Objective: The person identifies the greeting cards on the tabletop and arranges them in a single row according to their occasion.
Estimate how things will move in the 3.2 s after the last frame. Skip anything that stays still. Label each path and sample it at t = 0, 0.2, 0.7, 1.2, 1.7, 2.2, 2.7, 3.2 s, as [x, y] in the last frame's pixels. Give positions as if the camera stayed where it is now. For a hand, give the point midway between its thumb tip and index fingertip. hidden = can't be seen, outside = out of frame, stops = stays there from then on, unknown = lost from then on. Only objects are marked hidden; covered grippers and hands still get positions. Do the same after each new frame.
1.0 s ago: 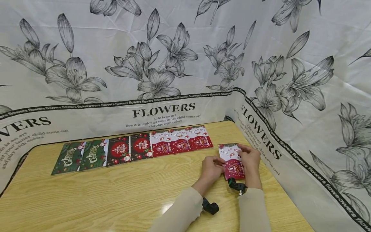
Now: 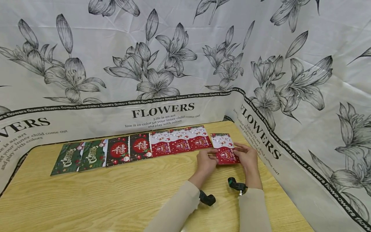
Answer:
red and white Christmas card: [224, 149] [222, 148] [217, 145] [217, 142] [218, 138] stops
left hand: [223, 157] [220, 155] [215, 153] [214, 151] [216, 147] [220, 143] stops
right hand: [240, 146] [237, 148] [233, 151] [233, 149] [235, 143] [235, 139] stops

